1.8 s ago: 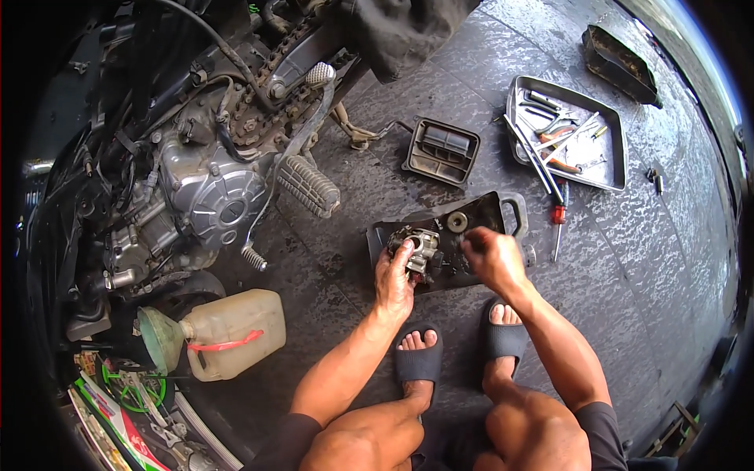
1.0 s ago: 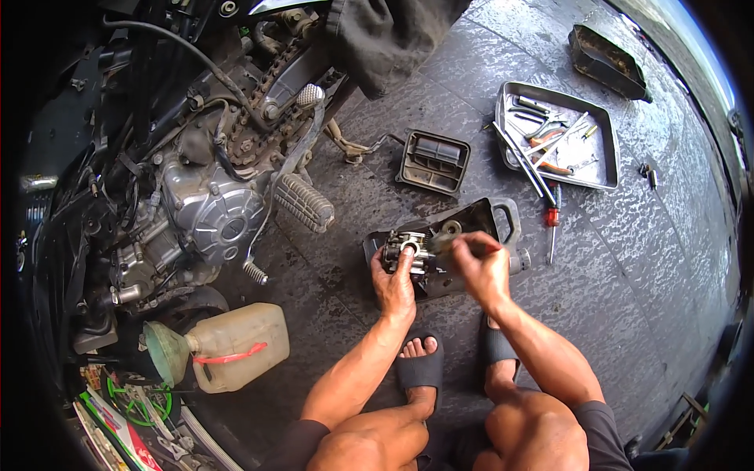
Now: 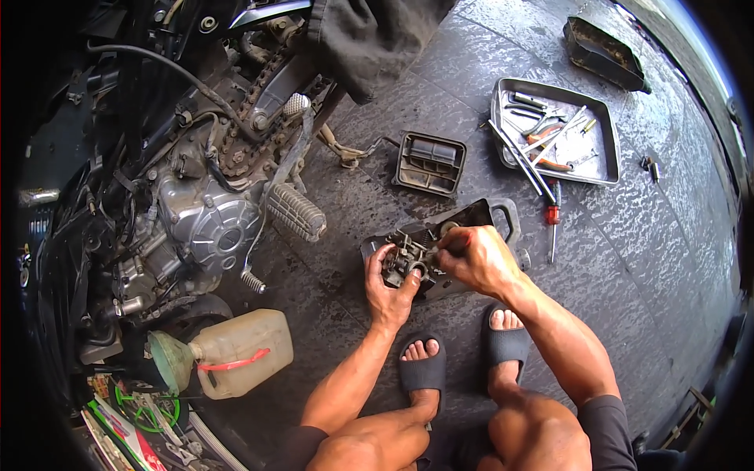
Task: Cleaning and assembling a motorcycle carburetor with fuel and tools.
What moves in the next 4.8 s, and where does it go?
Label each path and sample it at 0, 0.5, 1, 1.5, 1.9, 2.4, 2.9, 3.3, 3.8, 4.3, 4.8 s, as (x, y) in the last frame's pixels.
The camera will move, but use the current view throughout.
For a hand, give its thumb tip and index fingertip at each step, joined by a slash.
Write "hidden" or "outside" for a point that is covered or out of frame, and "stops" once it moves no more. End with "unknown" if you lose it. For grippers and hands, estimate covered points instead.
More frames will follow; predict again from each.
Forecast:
red-handled cleaning brush: (449, 247) (463, 235) (461, 243) (454, 258) (450, 259) (448, 222) (439, 251) (461, 259) (442, 249) (458, 249) (471, 249)
left hand: (418, 270)/(394, 245) (417, 273)/(393, 246) (397, 260)/(400, 250) (383, 261)/(393, 248) (393, 266)/(396, 249) (390, 268)/(393, 250) (389, 268)/(392, 254) (396, 266)/(399, 252) (419, 277)/(396, 246) (411, 283)/(392, 255) (391, 266)/(397, 252)
right hand: (444, 256)/(446, 248) (456, 241)/(460, 235) (444, 256)/(446, 247) (447, 269)/(450, 259) (456, 260)/(460, 256) (446, 240)/(455, 235) (450, 262)/(445, 252) (460, 266)/(456, 250) (436, 266)/(437, 251) (433, 268)/(435, 253) (461, 256)/(463, 245)

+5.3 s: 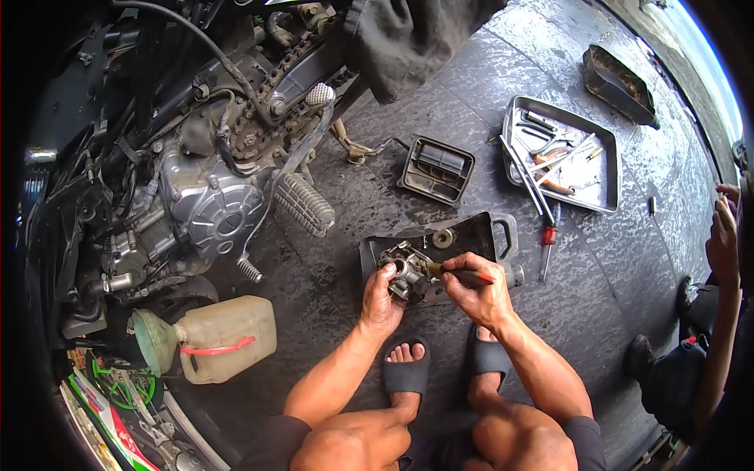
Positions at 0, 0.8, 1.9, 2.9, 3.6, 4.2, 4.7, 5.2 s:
red-handled cleaning brush: (459, 273) (453, 277) hidden (453, 268) (461, 253) (445, 264) (433, 245) (458, 270)
left hand: (389, 264)/(409, 258) (384, 263)/(402, 256) (386, 265)/(389, 252) (415, 286)/(391, 255) (418, 282)/(395, 250) (401, 279)/(387, 250) (374, 266)/(393, 251) (382, 264)/(391, 251)
right hand: (446, 276)/(448, 267) (455, 279)/(457, 273) (453, 272)/(456, 257) (440, 273)/(442, 264) (442, 259)/(444, 252) (452, 272)/(452, 265) (458, 264)/(458, 259) (459, 280)/(457, 268)

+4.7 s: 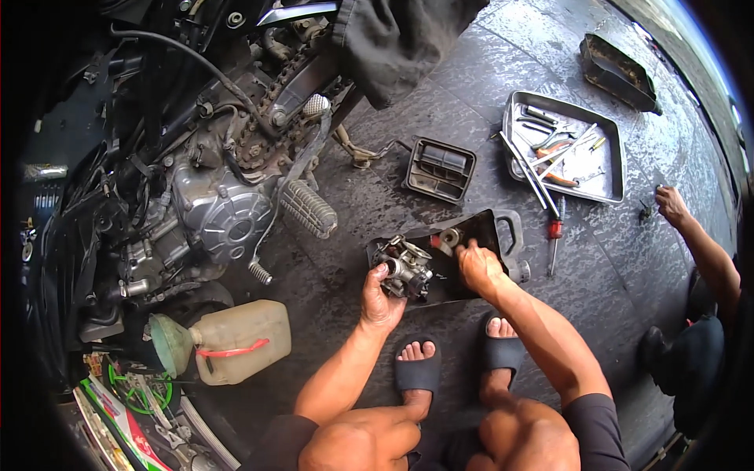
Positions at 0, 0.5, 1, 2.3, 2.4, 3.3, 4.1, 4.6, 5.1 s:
metal carburetor body: (405, 267) (404, 267) (412, 267) (410, 266) (411, 267) (404, 263) (401, 271) (393, 277) (397, 271)
red-handled cleaning brush: (441, 244) (462, 266) (455, 247) (463, 263) (464, 262) (460, 260) (471, 251) (472, 233) (472, 233)
left hand: (381, 266)/(399, 251) (388, 264)/(397, 251) (422, 284)/(399, 252) (399, 265)/(406, 250) (400, 264)/(407, 250) (405, 271)/(390, 249) (393, 271)/(391, 250) (380, 281)/(382, 258) (387, 275)/(386, 255)
right hand: (466, 262)/(465, 257) (466, 277)/(464, 266) (441, 258)/(449, 254) (446, 267)/(448, 258) (447, 267)/(448, 257) (458, 270)/(459, 265) (459, 267)/(468, 257) (578, 155)/(579, 161) (591, 158)/(591, 162)

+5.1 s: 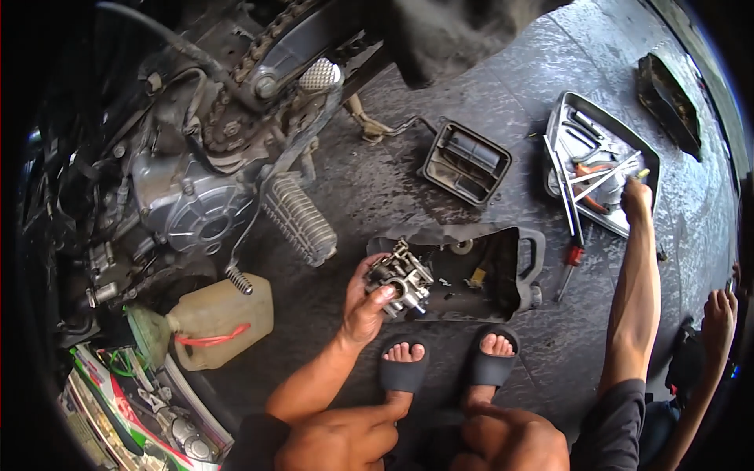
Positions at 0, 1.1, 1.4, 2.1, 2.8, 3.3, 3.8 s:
metal carburetor body: (399, 280) (415, 288) (414, 287) (412, 286) stops
yellow and black screwdriver: (641, 175) (498, 300) (505, 303) (504, 309) (510, 302) (515, 326) (490, 373)
left hand: (388, 288)/(388, 256) (421, 305)/(410, 262) (422, 304)/(409, 260) (423, 304)/(404, 257) (420, 305)/(401, 256) (424, 310)/(397, 258) (423, 312)/(392, 259)
right hand: (622, 180)/(622, 185) (472, 300)/(470, 292) (468, 303)/(468, 296) (467, 306)/(468, 296) (465, 304)/(463, 292) (466, 314)/(472, 304) (446, 352)/(458, 329)

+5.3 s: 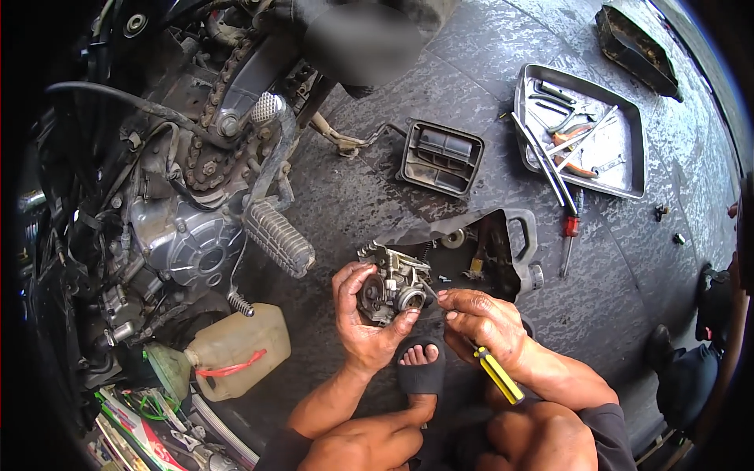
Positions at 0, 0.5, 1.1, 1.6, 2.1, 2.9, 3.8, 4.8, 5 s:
metal carburetor body: (395, 286) (395, 287) (395, 288) (394, 285) (393, 282) (398, 287) (375, 278) (394, 304) (404, 294)
red-handled cleaning brush: (479, 254) (479, 254) (479, 254) (479, 254) (479, 254) (479, 254) hidden hidden (465, 261)
yellow and black screwdriver: (481, 353) (485, 352) (486, 347) (486, 344) (531, 278) (523, 272) (465, 281) (619, 195) (619, 195)
right hand: (444, 333)/(452, 317) (441, 336)/(456, 317) (444, 327)/(455, 313) (445, 325)/(457, 313) (483, 282)/(495, 273) (479, 281)/(489, 272) (466, 277)/(464, 263) (466, 244)/(480, 239) (466, 247)/(479, 241)

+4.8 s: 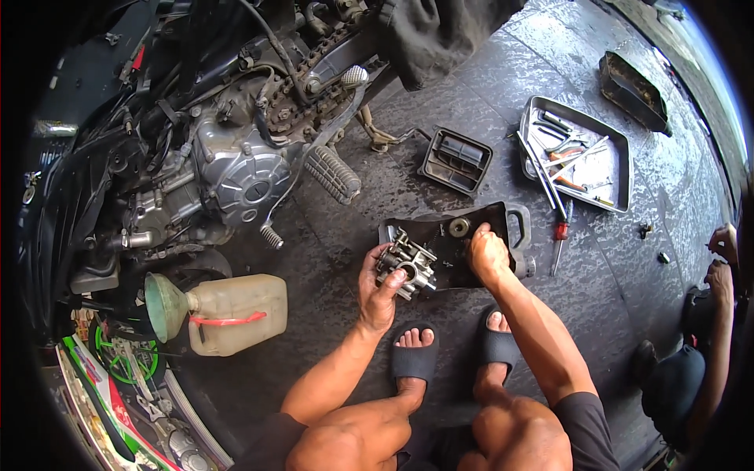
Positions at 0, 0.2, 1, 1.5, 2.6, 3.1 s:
metal carburetor body: (406, 265) (415, 261) (415, 253) stops
left hand: (400, 271)/(395, 245) (412, 268)/(403, 244) (423, 265)/(405, 241) (422, 261)/(402, 235) (409, 247)/(410, 237) (418, 247)/(407, 235)
right hand: (468, 241)/(481, 239) (468, 244)/(480, 240) (473, 249)/(477, 242) (457, 266)/(459, 255) (473, 261)/(475, 255) (459, 248)/(460, 249)

